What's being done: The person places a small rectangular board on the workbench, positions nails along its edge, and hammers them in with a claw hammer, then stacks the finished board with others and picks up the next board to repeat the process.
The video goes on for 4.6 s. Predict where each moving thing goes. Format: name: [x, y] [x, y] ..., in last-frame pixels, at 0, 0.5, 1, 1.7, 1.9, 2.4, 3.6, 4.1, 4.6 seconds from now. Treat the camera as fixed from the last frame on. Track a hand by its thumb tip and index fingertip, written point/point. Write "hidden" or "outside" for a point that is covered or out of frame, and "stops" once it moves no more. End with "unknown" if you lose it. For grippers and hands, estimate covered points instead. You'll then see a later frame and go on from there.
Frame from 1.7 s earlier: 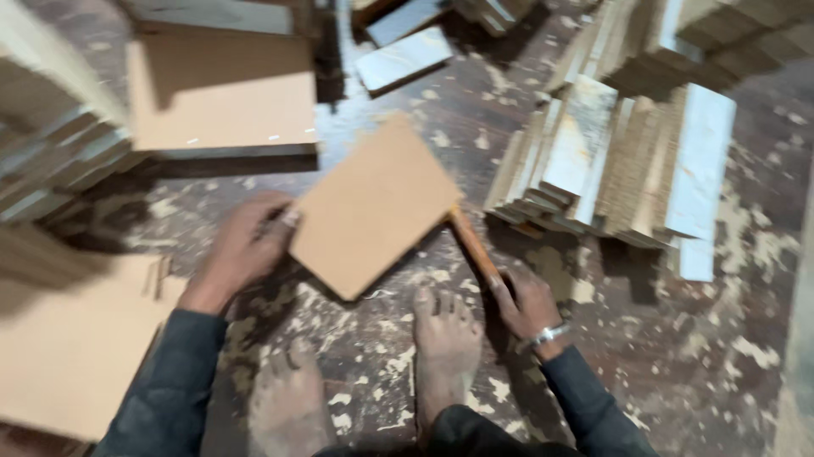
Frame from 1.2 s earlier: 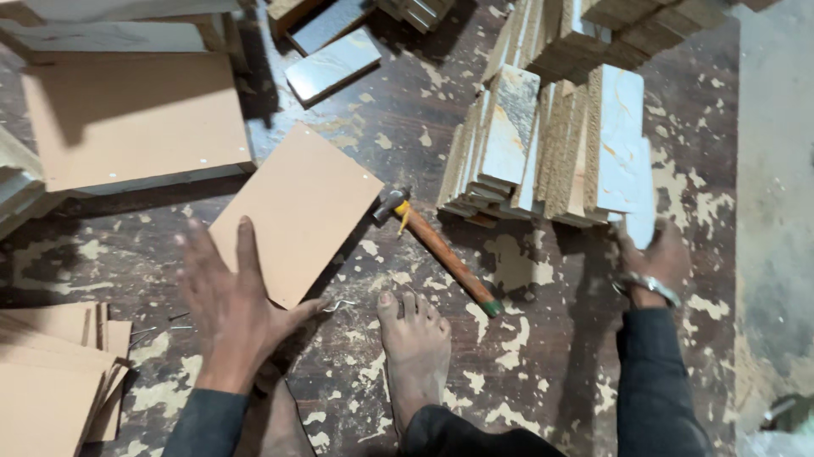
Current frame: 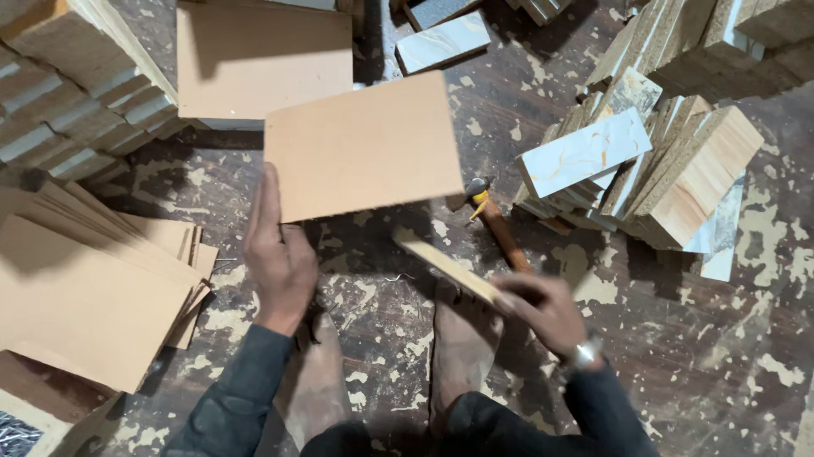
tan rectangular board: [364, 146] [400, 179] [398, 177] [398, 186] [401, 185] stops
long marble-patterned chipboard strip: [452, 269] [396, 246] [389, 238] [400, 243] [401, 244] [403, 246] [403, 244] [406, 236] [407, 242]
left hand: [280, 219]/[263, 165] [337, 229]/[343, 179] [352, 246]/[346, 189] [345, 242]/[348, 190] [344, 238]/[349, 187] [346, 246]/[350, 198] [347, 251]/[342, 208] [346, 248]/[346, 208] [348, 255]/[347, 215]
right hand: [503, 296]/[493, 285] [451, 250]/[455, 247] [449, 237]/[481, 207] [467, 233]/[462, 226] [465, 236]/[466, 222] [468, 242]/[477, 221] [451, 247]/[456, 234] [455, 237]/[459, 214] [458, 241]/[457, 222]

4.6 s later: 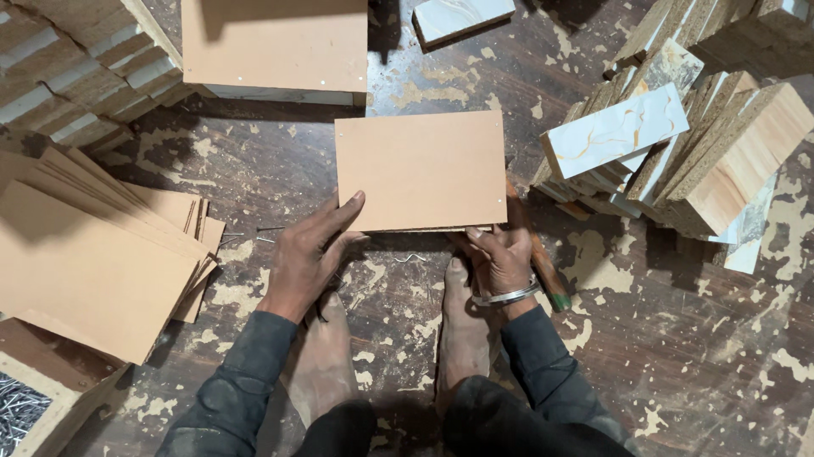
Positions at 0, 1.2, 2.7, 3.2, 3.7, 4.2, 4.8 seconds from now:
tan rectangular board: [421, 171] [415, 185] [396, 172] stops
long marble-patterned chipboard strip: [422, 231] [411, 246] hidden hidden hidden hidden hidden
left hand: [359, 239]/[359, 197] [345, 242]/[354, 205] [328, 232]/[346, 198] [328, 246]/[347, 201] [332, 242]/[339, 202] [427, 299]/[418, 289] [414, 311]/[420, 295]
right hand: [474, 229]/[473, 210] [459, 253]/[481, 220] [468, 220]/[473, 213] [460, 230]/[469, 213] [459, 239]/[472, 213] [524, 273]/[548, 255] [513, 291]/[529, 290]

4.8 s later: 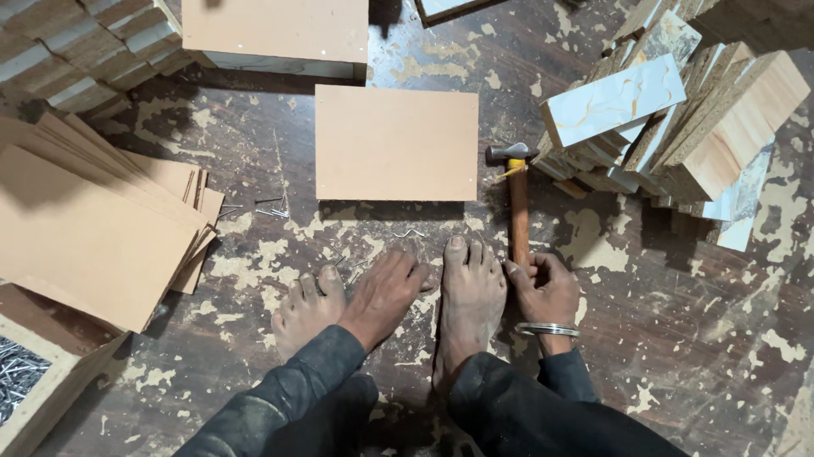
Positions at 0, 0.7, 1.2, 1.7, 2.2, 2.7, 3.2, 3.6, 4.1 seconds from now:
wooden-handled hammer: [519, 216] [542, 223] [510, 254] [500, 252] [530, 267] [486, 243] [502, 230] [529, 216] [548, 228]
white gold-veined chipboard strip: [616, 100] [616, 100] [616, 100] [616, 100] [616, 100] [616, 100] [616, 100] [469, 129] [512, 135]
small steel nail: hidden [418, 232] [438, 195] [442, 192] [440, 193] hidden hidden hidden hidden
left hand: [413, 282]/[419, 266] [409, 231]/[416, 221] [429, 198]/[436, 190] [430, 194]/[433, 188] [442, 205]/[432, 182] [436, 216]/[425, 153] [439, 221]/[423, 157] [424, 150]/[416, 110] [489, 113]/[477, 92]
right hand: [511, 265]/[526, 265] [520, 290]/[520, 287] [513, 315]/[513, 302] [513, 317]/[517, 304] [528, 317]/[524, 310] [505, 294]/[509, 286] [519, 284]/[522, 279] [536, 256]/[545, 249] [521, 175]/[586, 114]

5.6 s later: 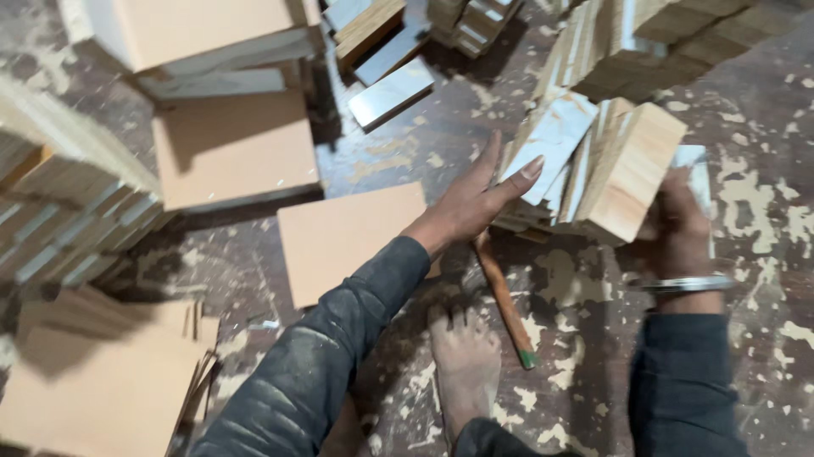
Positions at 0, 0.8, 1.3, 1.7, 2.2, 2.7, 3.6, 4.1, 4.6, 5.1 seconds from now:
wooden-handled hammer: [501, 292] [501, 292] [499, 276] [487, 282] [401, 291] [361, 278] [374, 297] [375, 307] [378, 302] [398, 315]
white gold-veined chipboard strip: [549, 146] [570, 144] stops
small steel nail: hidden hidden hidden hidden [313, 326] [322, 312] [340, 285] [341, 286] stops
left hand: [534, 175]/[492, 132] [436, 203]/[443, 192] [330, 357]/[333, 339] [319, 357]/[326, 342] [328, 334]/[326, 317] [330, 341]/[338, 323] [339, 288]/[334, 282] [338, 291]/[333, 283] [340, 294]/[331, 284] [339, 309]/[301, 251]
right hand: [673, 170]/[640, 158] [587, 267]/[584, 261] [512, 318]/[521, 300] [516, 331]/[525, 304] [465, 336]/[467, 293] [444, 305]/[440, 272] [454, 319]/[464, 312] [463, 318]/[470, 312] [462, 324]/[468, 320] [468, 320]/[461, 292]

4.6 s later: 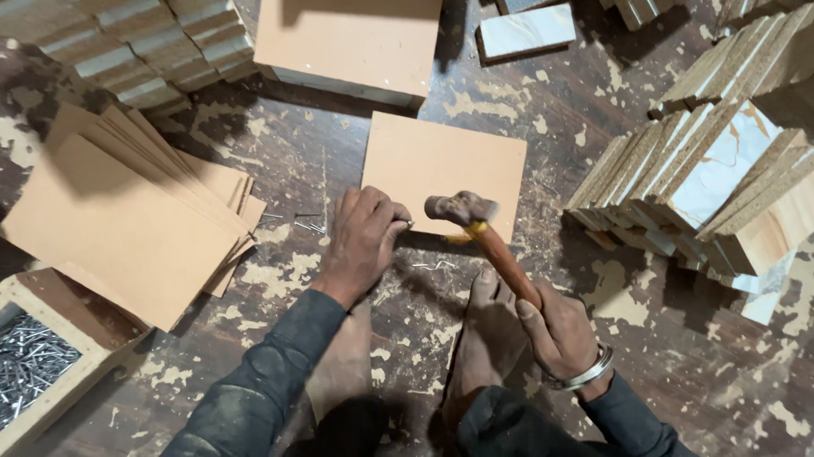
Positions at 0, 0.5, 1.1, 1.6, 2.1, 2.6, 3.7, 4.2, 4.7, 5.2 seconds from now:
wooden-handled hammer: [501, 258] [498, 276] [495, 257] [555, 186] [561, 190] stops
tan rectangular board: [444, 174] [444, 174] [444, 174] [442, 175] [445, 166] outside outside outside hidden hidden
short white marble-patterned block: [525, 32] [525, 32] [525, 32] [525, 32] [525, 32] [525, 32] [540, 38] [485, 127] [453, 211] [460, 220]
tan rectangular board: [120, 234] [120, 234] [120, 234] [120, 234] [120, 234] [120, 234] [120, 234] [120, 234] [135, 217] [165, 238]
left hand: [403, 228]/[402, 216] [394, 243]/[387, 169] [395, 241]/[390, 168] [381, 198]/[354, 161] [398, 202]/[354, 132] outside [395, 117]/[375, 82] [341, 157]/[328, 131] [215, 292]/[148, 247] [184, 325]/[199, 292]
right hand: [518, 303]/[521, 301] [514, 300]/[514, 271] [515, 298]/[518, 289] [551, 230]/[545, 239] [491, 226]/[534, 165] outside [513, 74]/[494, 1] [479, 155]/[465, 106] [465, 227]/[458, 184] [475, 245]/[475, 207]

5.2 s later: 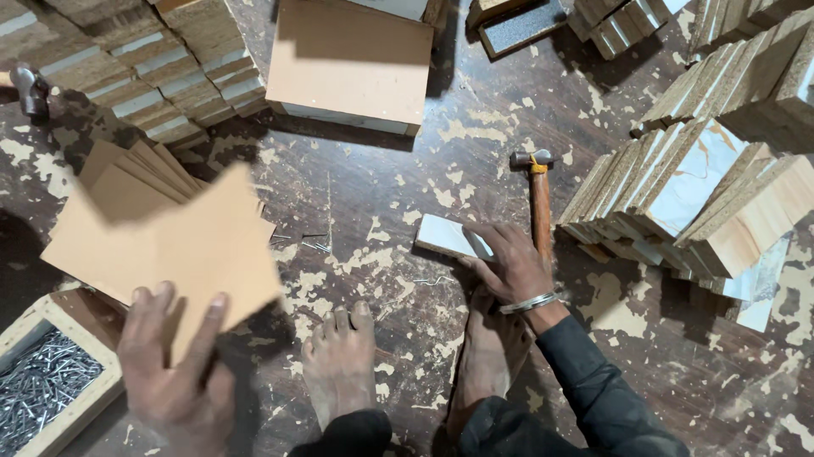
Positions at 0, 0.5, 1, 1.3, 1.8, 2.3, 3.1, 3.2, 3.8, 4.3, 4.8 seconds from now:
short white marble-patterned block: [458, 239] [470, 239] [482, 239] [464, 237] hidden hidden hidden hidden hidden hidden hidden
tan rectangular board: [184, 260] [424, 184] [424, 178] [417, 174] [398, 158] [396, 154] [394, 154] stops
left hand: [202, 338]/[216, 305] [411, 268]/[432, 247] [414, 247]/[376, 191] [394, 219]/[368, 194] [386, 203]/[354, 190] [355, 239]/[346, 212] [348, 235]/[339, 227] [346, 238]/[339, 229] [330, 247]/[332, 236] [327, 247]/[335, 232] [365, 272]/[361, 258]
right hand: [472, 261]/[471, 225] [468, 247]/[460, 226] [477, 241]/[492, 217] [463, 242]/[464, 221] [432, 240]/[445, 209] [449, 230]/[456, 220] [447, 231]/[449, 226] [445, 231]/[447, 224] [443, 231]/[453, 233] [439, 230]/[448, 226] [469, 247]/[486, 239]

